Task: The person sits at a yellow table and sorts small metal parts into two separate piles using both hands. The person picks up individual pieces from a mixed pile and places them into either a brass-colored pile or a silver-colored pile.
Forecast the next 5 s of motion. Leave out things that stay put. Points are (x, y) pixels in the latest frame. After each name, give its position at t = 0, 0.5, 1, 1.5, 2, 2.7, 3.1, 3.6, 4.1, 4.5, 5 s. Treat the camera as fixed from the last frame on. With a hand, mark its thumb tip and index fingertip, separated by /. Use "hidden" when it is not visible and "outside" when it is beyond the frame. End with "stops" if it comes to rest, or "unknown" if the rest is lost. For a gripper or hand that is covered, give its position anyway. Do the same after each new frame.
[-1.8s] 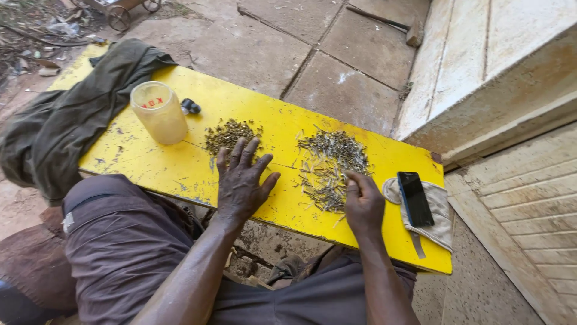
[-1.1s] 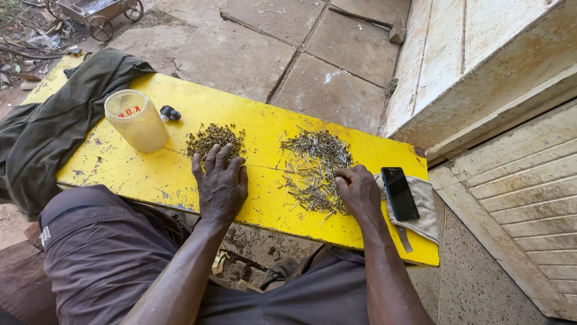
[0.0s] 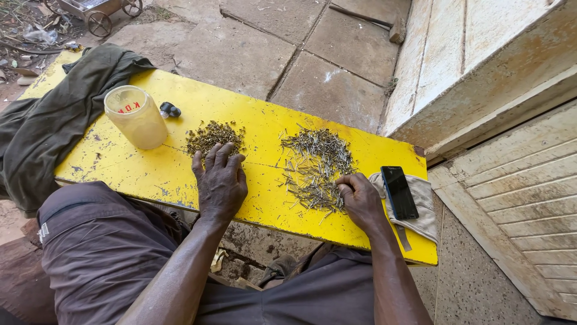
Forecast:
right hand: (342, 185)/(336, 183) (336, 187)/(333, 183) (357, 186)/(353, 180) (332, 183)/(329, 177) (336, 186)/(333, 182) (356, 175)/(346, 174) (337, 180)/(335, 178) (351, 175)/(347, 176) (356, 180)/(349, 173) (364, 174)/(345, 165) (346, 183)/(342, 177)

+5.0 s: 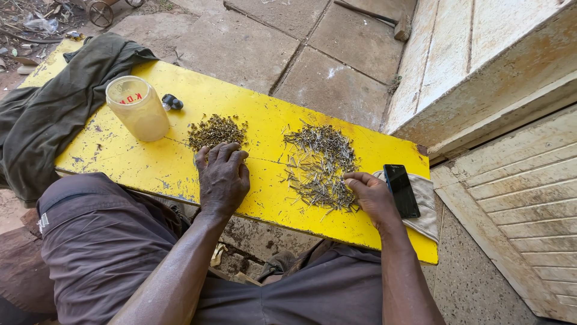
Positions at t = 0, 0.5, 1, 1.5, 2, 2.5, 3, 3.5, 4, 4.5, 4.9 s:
right hand: (348, 181)/(344, 174) (344, 189)/(342, 183) (354, 184)/(352, 180) (356, 179)/(351, 172) (338, 195)/(335, 188) (351, 182)/(346, 181) (357, 177)/(353, 178) (333, 188)/(331, 183) (336, 185)/(331, 183) (348, 200)/(343, 192) (345, 200)/(337, 195)

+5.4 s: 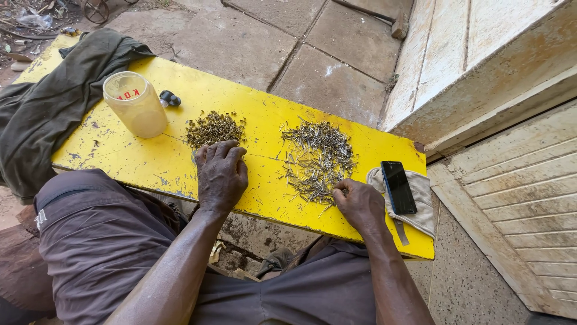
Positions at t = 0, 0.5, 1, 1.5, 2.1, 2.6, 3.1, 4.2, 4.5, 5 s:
handful of small brass pieces: hidden (358, 193) (357, 188) (357, 184) hidden hidden hidden (359, 181) (359, 179) hidden
right hand: (336, 191)/(334, 189) (357, 188)/(356, 185) (350, 195)/(344, 188) (358, 178)/(351, 175) (339, 179)/(335, 174) (336, 185)/(333, 181) (341, 190)/(338, 185) (363, 176)/(359, 170) (361, 167)/(353, 169) (346, 189)/(343, 181)

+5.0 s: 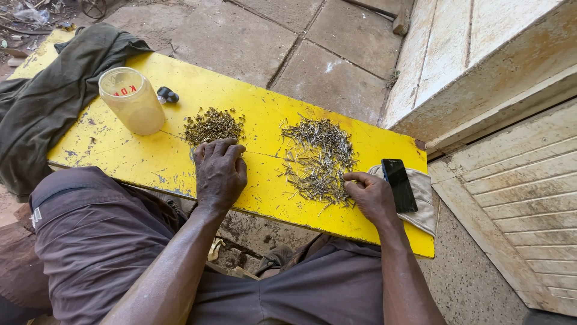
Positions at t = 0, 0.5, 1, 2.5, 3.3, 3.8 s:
right hand: (347, 187)/(343, 179) (353, 175)/(348, 171) (349, 177)/(347, 174) (353, 171)/(352, 166) (373, 157)/(368, 158) (358, 165)/(359, 160)

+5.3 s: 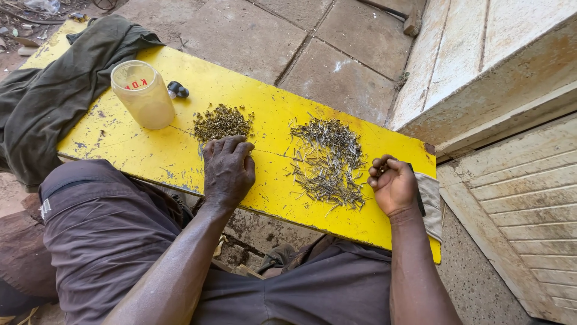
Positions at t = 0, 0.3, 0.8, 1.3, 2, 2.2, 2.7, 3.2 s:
handful of small brass pieces: (382, 169) (383, 168) (383, 167) (384, 166) (319, 145) (300, 139) (250, 123) hidden
right hand: (388, 160)/(384, 157) (369, 160)/(365, 160) (368, 159)/(367, 157) (392, 164)/(387, 157) (367, 154)/(368, 152) (373, 147)/(374, 147) (248, 117)/(239, 115) (250, 88)/(233, 97)

